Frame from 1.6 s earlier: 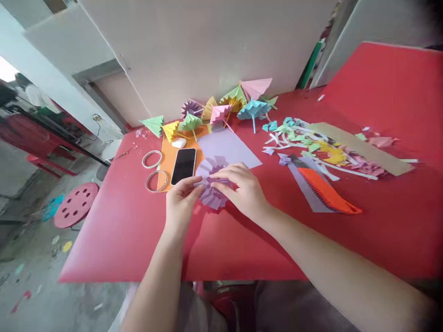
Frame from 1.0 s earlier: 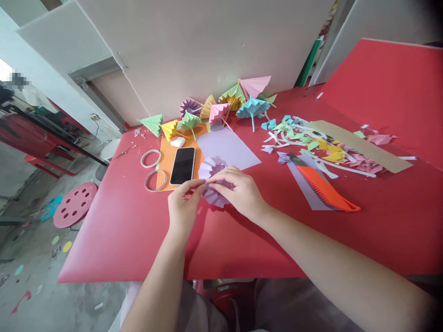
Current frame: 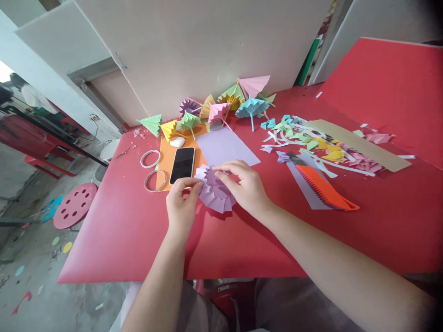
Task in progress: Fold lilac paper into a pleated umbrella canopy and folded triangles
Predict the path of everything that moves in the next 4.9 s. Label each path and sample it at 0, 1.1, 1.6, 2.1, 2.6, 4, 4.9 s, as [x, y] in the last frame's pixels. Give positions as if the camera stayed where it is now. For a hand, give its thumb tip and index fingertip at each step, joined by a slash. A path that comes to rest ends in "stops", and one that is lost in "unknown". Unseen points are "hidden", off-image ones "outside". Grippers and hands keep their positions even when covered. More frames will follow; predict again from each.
lilac pleated paper umbrella canopy: [215, 188] [214, 178] [213, 177] [214, 177] [216, 176] [206, 170] [207, 168]
left hand: [198, 183]/[200, 184] [189, 178]/[189, 173] [188, 178]/[189, 179] [190, 180]/[190, 176] [188, 182]/[189, 183] [184, 179]/[178, 173] [188, 178]/[188, 174]
right hand: [217, 172]/[212, 172] [220, 164]/[209, 164] [221, 163]/[209, 162] [222, 162]/[210, 164] [223, 162]/[217, 161] [234, 149]/[212, 155] [218, 166]/[210, 164]

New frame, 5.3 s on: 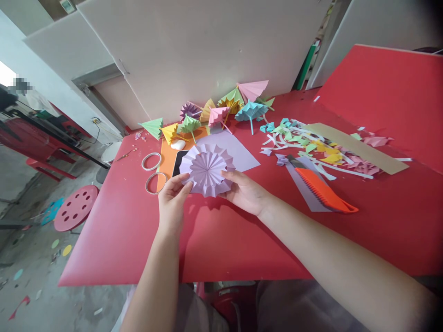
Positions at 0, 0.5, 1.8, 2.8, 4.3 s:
lilac pleated paper umbrella canopy: [207, 170] [207, 170] [203, 172] [213, 180] [219, 191]
left hand: [191, 182]/[187, 175] [191, 181]/[187, 174] [191, 183]/[187, 177] [205, 188]/[203, 187] [202, 186]/[205, 187]
right hand: [218, 170]/[211, 167] [218, 170]/[211, 168] [228, 159]/[231, 153] [211, 185]/[203, 184] [211, 184]/[208, 190]

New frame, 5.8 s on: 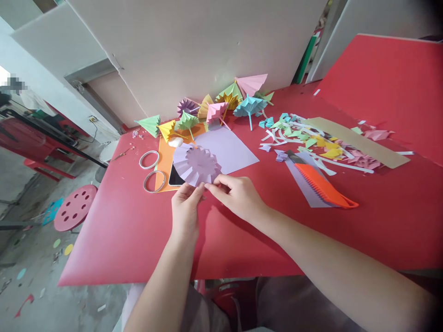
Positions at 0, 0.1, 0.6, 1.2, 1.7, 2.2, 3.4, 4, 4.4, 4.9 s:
lilac pleated paper umbrella canopy: [197, 165] [197, 166] [197, 167] [194, 165] [191, 175] [197, 188] [197, 175] stops
left hand: [205, 183]/[202, 180] [205, 183]/[203, 182] [203, 181]/[202, 184] [205, 182]/[203, 191] [166, 171]/[180, 166] [179, 174]/[184, 172] [191, 179]/[177, 173] [192, 180]/[178, 173] [193, 179]/[181, 174] [195, 179]/[185, 173]
right hand: [206, 185]/[218, 195] [208, 185]/[218, 195] [209, 184]/[218, 192] [210, 182]/[214, 187] [219, 172]/[218, 177] [222, 169]/[220, 178] [215, 172]/[216, 164] [217, 168]/[216, 167] [215, 169]/[212, 167] [216, 170]/[214, 174]

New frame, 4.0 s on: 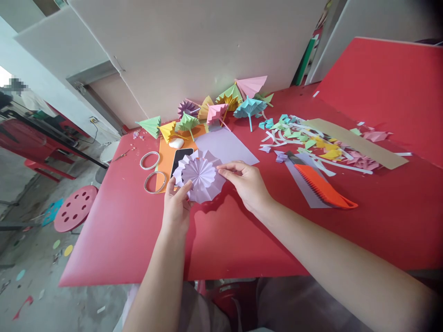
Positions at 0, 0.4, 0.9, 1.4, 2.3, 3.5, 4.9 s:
lilac pleated paper umbrella canopy: [199, 176] [200, 180] [199, 179] [196, 181] [196, 182] [199, 186] [200, 188]
left hand: [193, 180]/[179, 174] [194, 180]/[182, 175] [196, 180]/[186, 174] [191, 177]/[187, 171] [186, 178]/[183, 168] [186, 179]/[184, 168] [190, 179]/[188, 170]
right hand: [217, 169]/[217, 168] [216, 170]/[213, 167] [217, 171]/[215, 175] [215, 175]/[215, 182] [224, 161]/[224, 167] [217, 174]/[215, 167] [216, 171]/[216, 172]

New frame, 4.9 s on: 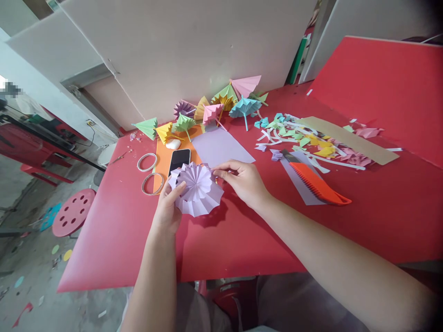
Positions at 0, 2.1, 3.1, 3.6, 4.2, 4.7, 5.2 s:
left hand: [186, 180]/[184, 171] [140, 263]/[145, 250] [182, 185]/[170, 173] stops
right hand: [212, 172]/[211, 172] [208, 177]/[207, 180] [210, 170]/[213, 169] [206, 180]/[205, 177] [208, 180]/[207, 174] [205, 181]/[202, 175] [206, 178]/[204, 178]

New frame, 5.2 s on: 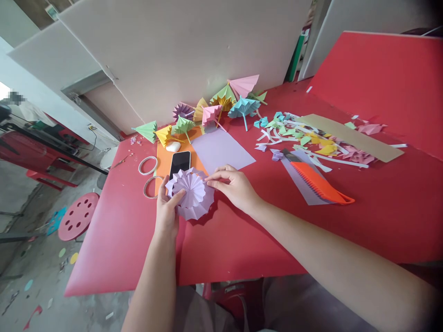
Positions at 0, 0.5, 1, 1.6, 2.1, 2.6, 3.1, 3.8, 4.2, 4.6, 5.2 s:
lilac pleated paper umbrella canopy: [190, 193] [191, 194] [192, 193] [193, 192] [192, 194] [193, 193] [197, 191] [203, 203] [198, 189] [196, 189] [199, 183]
left hand: [186, 187]/[170, 175] [186, 188]/[171, 175] [186, 188]/[171, 175] [187, 188]/[173, 176] [185, 188]/[174, 176] [180, 185]/[170, 174] [169, 184]/[171, 176] [182, 186]/[182, 184] [177, 187]/[171, 179] [179, 188]/[169, 184] [177, 188]/[168, 186]
right hand: [207, 181]/[204, 181] [210, 183]/[197, 183] [208, 182]/[201, 185] [209, 181]/[208, 188] [212, 181]/[204, 182] [214, 178]/[207, 179] [219, 176]/[206, 169] [216, 179]/[205, 173] [213, 170]/[208, 167] [208, 182]/[203, 168] [210, 180]/[207, 172]

